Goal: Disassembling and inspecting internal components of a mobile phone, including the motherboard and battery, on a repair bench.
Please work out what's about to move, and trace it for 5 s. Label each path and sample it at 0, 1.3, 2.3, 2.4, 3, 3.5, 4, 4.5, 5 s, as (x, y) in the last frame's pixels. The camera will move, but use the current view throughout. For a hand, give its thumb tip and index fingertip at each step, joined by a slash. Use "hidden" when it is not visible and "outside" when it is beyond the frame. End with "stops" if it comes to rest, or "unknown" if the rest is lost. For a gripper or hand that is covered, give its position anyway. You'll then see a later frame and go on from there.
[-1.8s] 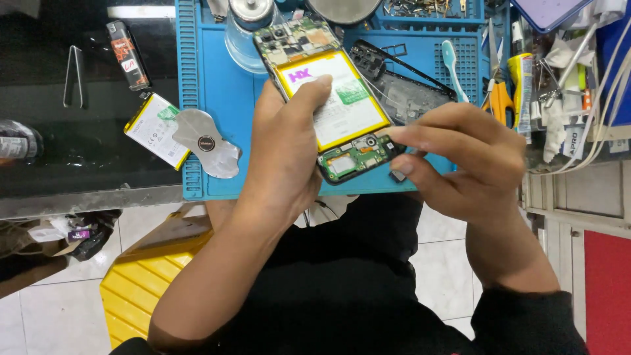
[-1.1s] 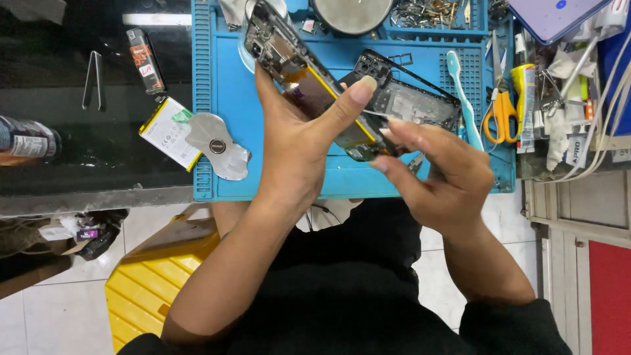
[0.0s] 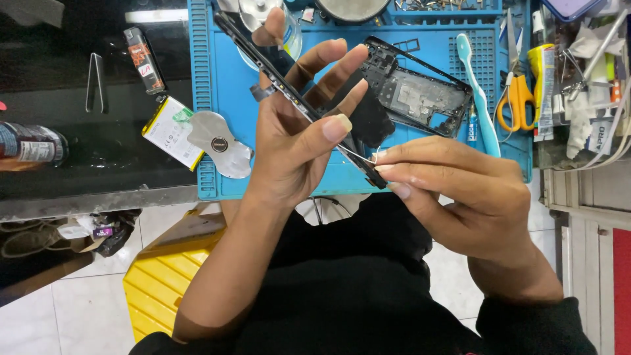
opened smartphone with exposed battery and circuit boards: (299, 100) (307, 114) (311, 109) (311, 109) (319, 93) (335, 85) (337, 86) (364, 110) (379, 99)
left hand: (343, 120)/(327, 56) (387, 167)/(327, 50) (392, 161)/(259, 43) (391, 162)/(260, 42) (390, 146)/(245, 51) (413, 128)/(243, 42) (407, 135)/(252, 35) (412, 202)/(305, 31) (403, 175)/(349, 25)
right hand: (393, 178)/(385, 173) (414, 176)/(406, 173) (419, 176)/(414, 176) (418, 174)/(410, 172) (425, 167)/(426, 160) (442, 160)/(434, 137) (439, 165)/(430, 140) (476, 143)/(445, 48) (402, 148)/(394, 30)

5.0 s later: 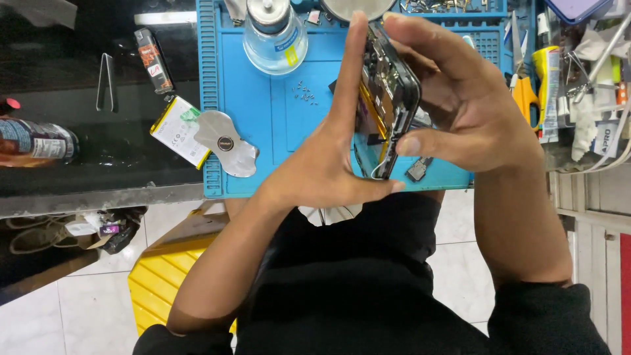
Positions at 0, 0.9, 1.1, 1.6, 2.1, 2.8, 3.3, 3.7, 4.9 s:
opened smartphone with exposed battery and circuit boards: (385, 99) (366, 92) (365, 95) (366, 97) (367, 89) (376, 87) (374, 75) (374, 74) (355, 71)
left hand: (407, 175)/(356, 26) (390, 147)/(364, 31) (390, 148)/(363, 32) (390, 151)/(364, 36) (398, 144)/(367, 29) (418, 116)/outside (395, 84)/outside (396, 90)/outside (378, 50)/outside
right hand: (407, 147)/(401, 32) (387, 136)/(381, 59) (385, 137)/(382, 64) (386, 140)/(384, 65) (388, 127)/(385, 46) (429, 69)/outside (405, 176)/(413, 107) (398, 168)/(413, 110) (392, 146)/(412, 103)

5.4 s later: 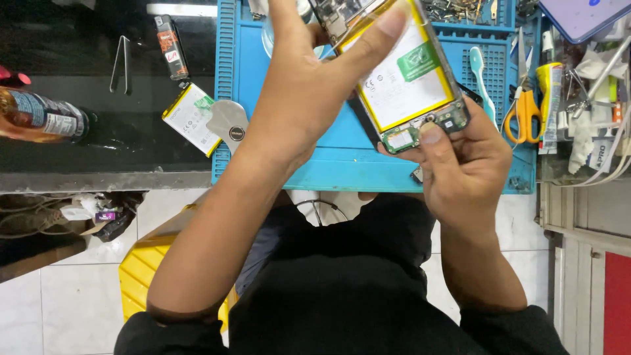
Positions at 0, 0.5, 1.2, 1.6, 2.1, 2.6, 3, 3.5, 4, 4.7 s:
opened smartphone with exposed battery and circuit boards: (390, 59) (353, 83) (386, 118) (384, 116) (389, 119) (395, 124) (394, 128) (398, 130) (398, 128) (375, 108)
left hand: (394, 23)/outside (306, 3)/outside (323, 17)/(391, 23) (330, 27)/(375, 32) (338, 48)/(416, 66) (344, 58)/(423, 77) (348, 62)/(428, 81) (350, 60)/(434, 80) (350, 58)/(431, 76) (326, 20)/(387, 3)
right hand: (426, 127)/(433, 90) (414, 178)/(461, 98) (428, 189)/(470, 169) (439, 196)/(459, 169) (435, 189)/(465, 159) (441, 198)/(456, 165) (449, 190)/(450, 178) (444, 204)/(468, 175) (453, 197)/(462, 177) (429, 241)/(482, 149)

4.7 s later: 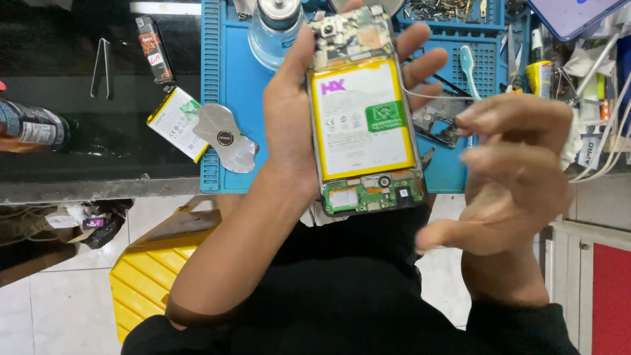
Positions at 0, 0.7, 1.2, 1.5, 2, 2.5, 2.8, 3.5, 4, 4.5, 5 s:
opened smartphone with exposed battery and circuit boards: (362, 113) (358, 96) (353, 106) (356, 105) (355, 97) (384, 128) (391, 127) (395, 127) (393, 126) (390, 128) (388, 131)
left hand: (309, 25)/(371, 7) (366, 86)/outside (349, 94)/outside (358, 97)/(331, 6) (267, 27)/(383, 3) (335, 39)/(415, 66) (342, 48)/(425, 73) (348, 61)/(433, 81) (349, 62)/(432, 81) (348, 69)/(427, 85) (340, 63)/(422, 80)
right hand: (419, 249)/(470, 157) (389, 185)/(403, 142) (424, 170)/(399, 160) (411, 163)/(405, 163) (463, 185)/(409, 124) (447, 193)/(467, 164) (459, 196)/(464, 159) (462, 201)/(459, 164) (458, 188)/(454, 167) (454, 190)/(442, 166) (453, 200)/(453, 166)

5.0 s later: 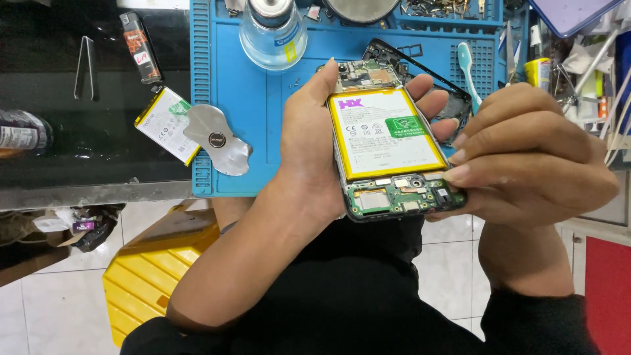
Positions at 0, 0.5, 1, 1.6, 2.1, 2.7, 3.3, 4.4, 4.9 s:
opened smartphone with exposed battery and circuit boards: (385, 134) (391, 136) (389, 135) (384, 137) (382, 136) (384, 142) (386, 149) (348, 112) (338, 109)
left hand: (334, 63)/(419, 80) (343, 59)/(433, 86) (341, 62)/(431, 83) (338, 67)/(422, 81) (336, 65)/(422, 82) (344, 70)/(421, 85) (342, 58)/(436, 87) (285, 33)/(401, 70) (259, 38)/(394, 58)
right hand: (452, 207)/(452, 171) (466, 194)/(451, 179) (459, 208)/(444, 176) (445, 207)/(444, 194) (442, 191)/(435, 188) (458, 210)/(452, 200) (459, 226)/(449, 215) (396, 197)/(390, 180) (414, 175)/(417, 164)

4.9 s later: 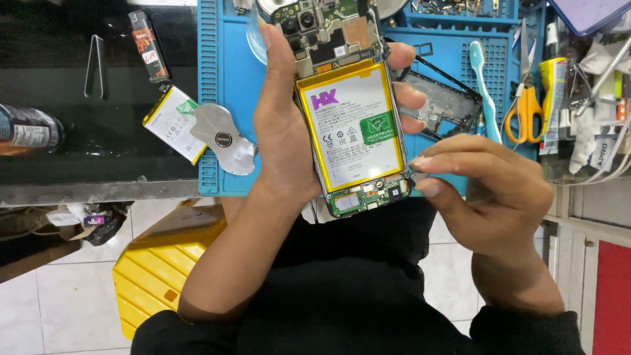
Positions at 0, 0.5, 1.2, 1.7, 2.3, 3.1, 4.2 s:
opened smartphone with exposed battery and circuit boards: (345, 110) (345, 119) (371, 130) (375, 129) (374, 139) (373, 150) (385, 199)
left hand: (266, 37)/(404, 59) (264, 54)/(390, 45) (311, 94)/(393, 68) (331, 112)/(412, 92) (336, 137)/(344, 166) (326, 144)/(407, 105) (331, 175)/(345, 130)
right hand: (422, 178)/(425, 167) (459, 149)/(469, 137) (403, 160)/(404, 98) (376, 188)/(401, 95) (372, 214)/(387, 123) (383, 226)/(398, 125) (428, 194)/(452, 85)

